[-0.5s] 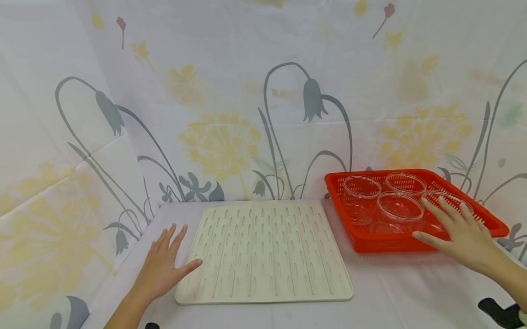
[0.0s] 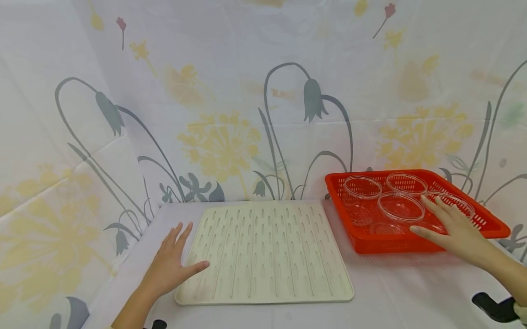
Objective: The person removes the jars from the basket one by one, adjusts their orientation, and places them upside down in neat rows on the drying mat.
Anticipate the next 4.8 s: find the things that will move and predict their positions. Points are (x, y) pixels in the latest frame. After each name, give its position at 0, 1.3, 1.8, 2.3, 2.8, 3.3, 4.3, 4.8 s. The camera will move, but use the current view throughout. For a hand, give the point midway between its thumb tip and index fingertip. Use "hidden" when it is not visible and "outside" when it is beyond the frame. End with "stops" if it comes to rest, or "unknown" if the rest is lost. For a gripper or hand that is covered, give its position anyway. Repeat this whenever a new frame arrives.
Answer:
clear plastic jar: (395, 219) (395, 219) (395, 219) (386, 220) (375, 220) (370, 220) (369, 208) (366, 201)
left hand: (204, 240) (216, 241) (219, 241) (221, 241) (223, 241) (229, 237) (239, 231) (243, 228)
right hand: (417, 210) (408, 202) (405, 199) (399, 207) (379, 207) (372, 206) (370, 190) (364, 182)

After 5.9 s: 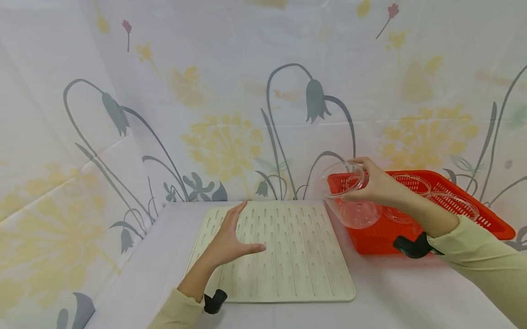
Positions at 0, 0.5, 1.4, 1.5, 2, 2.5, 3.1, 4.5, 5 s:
clear plastic jar: (351, 196) (340, 198) (322, 205) (319, 206) (310, 212) (305, 214) (301, 216) (295, 214) (292, 212)
left hand: (258, 222) (266, 219) (277, 214) (278, 214) (282, 212) (288, 212) (289, 211) (277, 207) (275, 204)
right hand: (346, 179) (335, 180) (315, 190) (313, 191) (304, 198) (299, 204) (295, 209) (313, 217) (314, 225)

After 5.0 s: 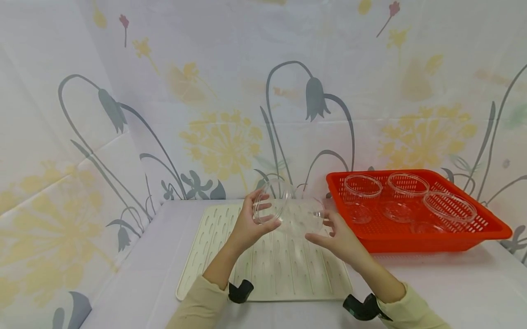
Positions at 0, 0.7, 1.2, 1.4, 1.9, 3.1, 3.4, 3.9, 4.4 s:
left hand: (274, 203) (274, 207) (279, 212) (279, 213) (277, 212) (283, 222) (284, 227) (285, 225) (282, 221)
right hand: (313, 224) (317, 216) (319, 211) (319, 210) (325, 205) (315, 202) (309, 203) (308, 201) (307, 199)

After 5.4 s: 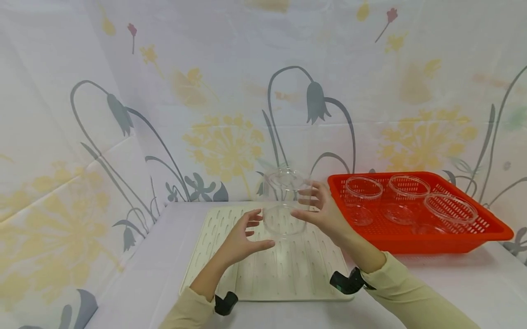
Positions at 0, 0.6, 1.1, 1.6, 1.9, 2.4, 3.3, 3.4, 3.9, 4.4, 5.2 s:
clear plastic jar: (285, 202) (279, 204) (274, 205) (270, 206) (266, 208) (261, 212) (257, 217) (256, 218) (255, 216) (248, 214) (239, 211)
left hand: (270, 224) (255, 232) (244, 235) (231, 241) (221, 244) (211, 249) (197, 259) (196, 262) (191, 268) stops
right hand: (301, 197) (295, 198) (289, 200) (283, 201) (278, 203) (273, 208) (266, 212) (266, 212) (265, 211) (256, 208) (249, 207)

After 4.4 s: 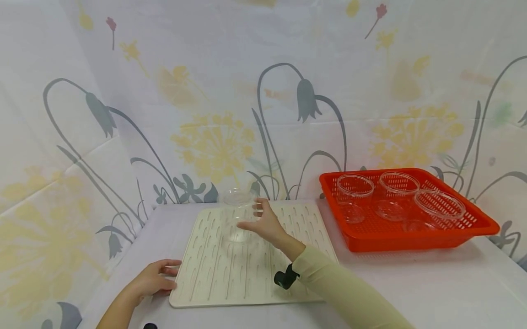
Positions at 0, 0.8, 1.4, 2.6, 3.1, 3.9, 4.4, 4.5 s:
right hand: (248, 210) (241, 208) (241, 203) (253, 214) (257, 213) (268, 214) (279, 212) (282, 212)

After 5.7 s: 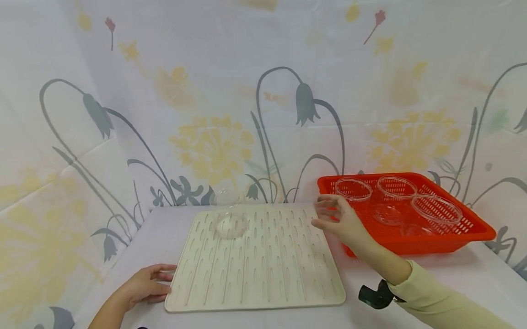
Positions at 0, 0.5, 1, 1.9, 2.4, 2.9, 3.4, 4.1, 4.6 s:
right hand: (317, 209) (334, 202) (346, 196) (357, 181) (358, 174) (359, 173) (363, 172) (359, 185) (356, 195)

